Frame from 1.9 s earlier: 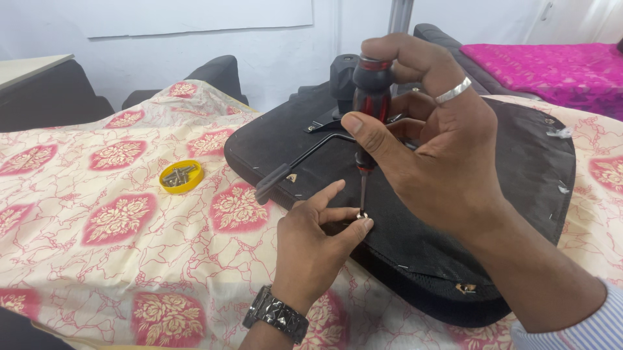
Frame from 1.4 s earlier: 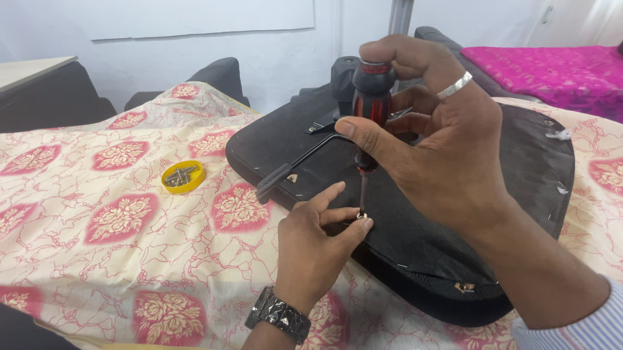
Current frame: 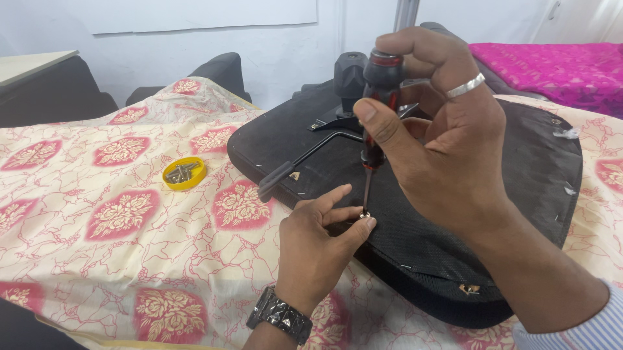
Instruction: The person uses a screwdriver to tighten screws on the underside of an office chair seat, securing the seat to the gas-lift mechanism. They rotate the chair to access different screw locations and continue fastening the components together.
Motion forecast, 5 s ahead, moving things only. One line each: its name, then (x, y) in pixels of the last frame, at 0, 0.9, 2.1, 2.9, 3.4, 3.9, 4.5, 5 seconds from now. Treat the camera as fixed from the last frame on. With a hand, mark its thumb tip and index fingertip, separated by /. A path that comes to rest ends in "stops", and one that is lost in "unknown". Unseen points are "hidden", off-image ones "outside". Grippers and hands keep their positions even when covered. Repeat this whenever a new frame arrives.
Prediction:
left hand: (370, 223)/(348, 189) (371, 224)/(352, 195) (370, 225)/(354, 199) stops
right hand: (367, 107)/(390, 47) (362, 107)/(388, 37) (359, 115)/(378, 56) (372, 112)/(375, 47) (370, 109)/(381, 47) (373, 106)/(391, 47) (360, 114)/(385, 48) (375, 105)/(384, 46)

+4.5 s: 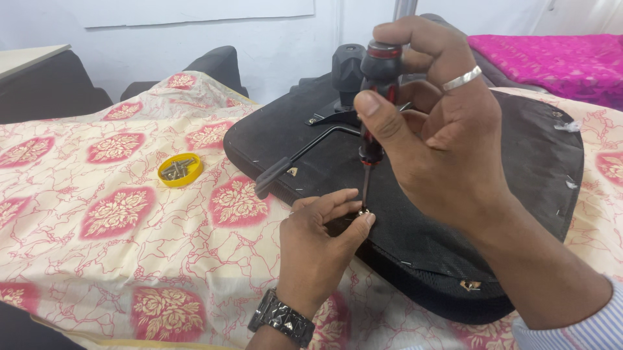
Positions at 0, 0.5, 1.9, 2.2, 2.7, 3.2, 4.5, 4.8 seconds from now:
red and black screwdriver: (374, 124) (375, 124) (374, 122) (379, 126) (384, 128) (385, 116) (377, 120) (372, 120)
right hand: (357, 105)/(384, 36) (373, 96)/(382, 33) (369, 85)/(378, 28) (366, 95)/(392, 32) (395, 89)/(403, 34) (387, 80)/(402, 31) (372, 103)/(385, 34) (366, 100)/(384, 31)

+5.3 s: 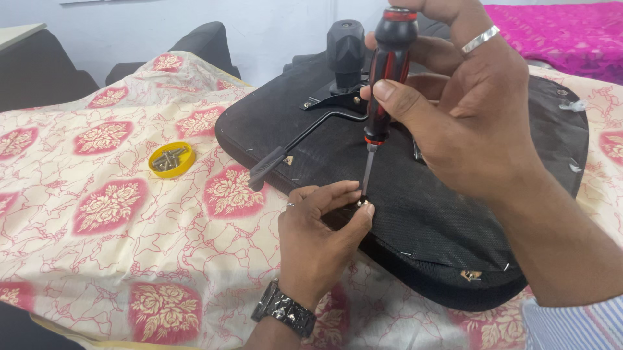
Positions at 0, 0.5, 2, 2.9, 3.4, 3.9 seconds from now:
red and black screwdriver: (381, 104) (373, 109) (376, 117) (383, 114) stops
right hand: (377, 83)/(397, 7) (357, 92)/(379, 5) (367, 96)/(390, 30) (378, 88)/(400, 23) (377, 94)/(399, 36) (368, 92)/(401, 37)

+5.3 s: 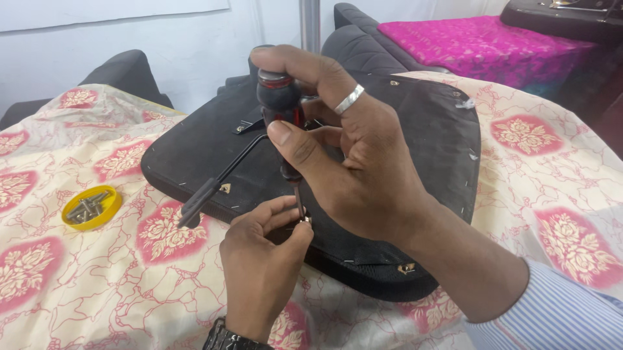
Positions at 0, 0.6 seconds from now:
red and black screwdriver: (289, 146) (305, 141)
right hand: (271, 132)/(270, 61) (281, 129)/(281, 48)

